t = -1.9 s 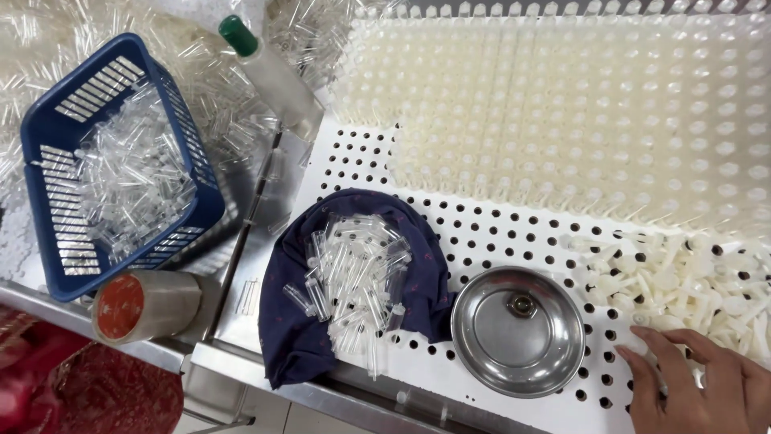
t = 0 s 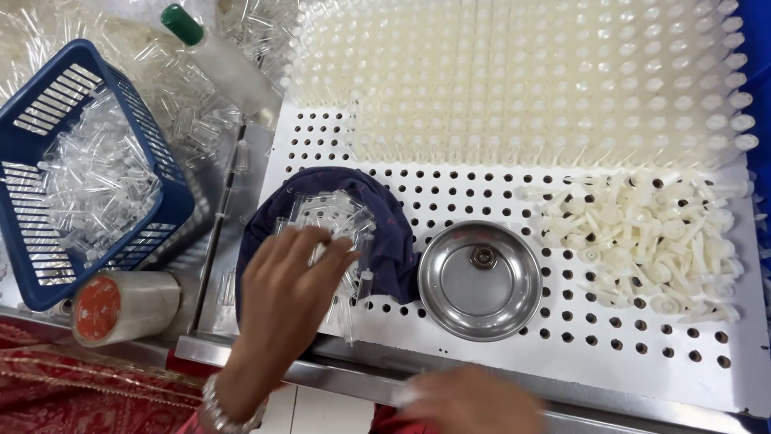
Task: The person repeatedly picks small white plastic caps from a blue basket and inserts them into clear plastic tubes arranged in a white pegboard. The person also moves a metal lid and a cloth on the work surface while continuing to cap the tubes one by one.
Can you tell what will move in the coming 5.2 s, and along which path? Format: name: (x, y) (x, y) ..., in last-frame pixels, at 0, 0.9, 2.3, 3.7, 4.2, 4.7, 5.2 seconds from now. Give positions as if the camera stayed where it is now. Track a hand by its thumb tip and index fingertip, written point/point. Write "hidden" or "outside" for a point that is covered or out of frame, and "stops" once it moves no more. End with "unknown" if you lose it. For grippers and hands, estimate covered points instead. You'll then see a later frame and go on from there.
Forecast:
white plastic cap with stem: hidden (584, 360) (490, 361) hidden hidden hidden hidden
white plastic cap with stem: hidden hidden hidden hidden hidden (598, 347) (548, 348)
clear plastic tube: hidden hidden hidden hidden (417, 166) (462, 238) (519, 329)
left hand: (350, 258)/(343, 243) (456, 288)/(505, 268) (442, 347)/(457, 348) (357, 130)/(362, 111) (411, 178)/(427, 168) (485, 294)/(536, 290) (509, 331)/(528, 315)
right hand: (485, 380)/(474, 374) (585, 358)/(561, 355) (508, 375)/(490, 369) (669, 344)/(647, 319) (633, 338)/(638, 330) (622, 362)/(630, 347) (550, 358)/(546, 339)

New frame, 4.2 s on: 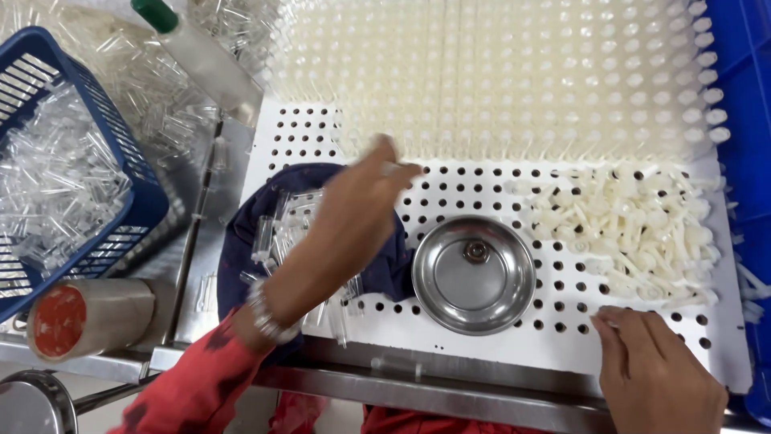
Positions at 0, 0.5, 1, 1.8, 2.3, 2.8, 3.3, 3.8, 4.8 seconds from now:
white plastic cap with stem: hidden (578, 340) (530, 343) (313, 150) hidden hidden hidden hidden hidden
white plastic cap with stem: hidden hidden hidden hidden hidden hidden (577, 320) (592, 346) (515, 394)
clear plastic tube: (395, 169) (441, 239) (500, 328) (302, 149) hidden hidden hidden hidden hidden
left hand: (390, 181)/(405, 170) (467, 293)/(515, 288) (491, 330)/(508, 314) (316, 169)/(332, 168) (304, 96)/(316, 96) (299, 176)/(304, 172) (401, 207)/(417, 196) (458, 308)/(502, 299) (467, 391)/(483, 391)
right hand: (610, 329)/(614, 321) (600, 353)/(607, 338) (532, 353)/(527, 335) (598, 348)/(608, 328) (617, 322)/(634, 309) (596, 338)/(620, 331) (593, 334)/(595, 314) (589, 355)/(577, 346) (519, 400)/(518, 415)

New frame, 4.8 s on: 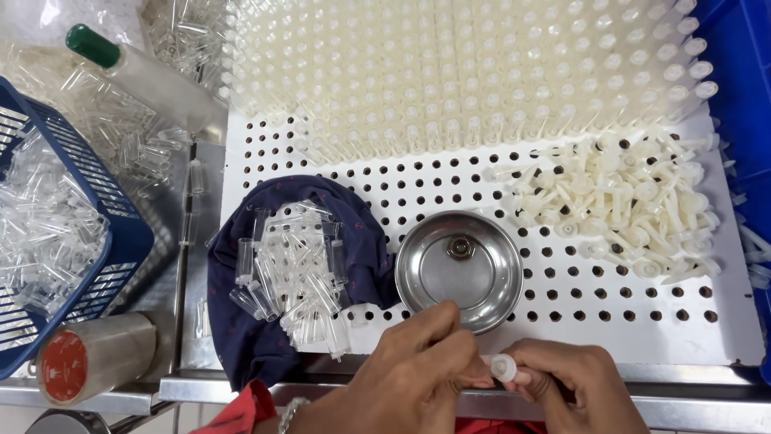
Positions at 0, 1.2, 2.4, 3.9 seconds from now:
white plastic cap with stem: hidden hidden (557, 343) (472, 378)
left hand: (449, 374)/(463, 373) (265, 146)/(278, 145) (421, 288)/(451, 271) (441, 374)/(445, 341)
right hand: (511, 371)/(512, 386) (612, 264)/(621, 256) (560, 341)/(547, 336) (486, 380)/(478, 418)

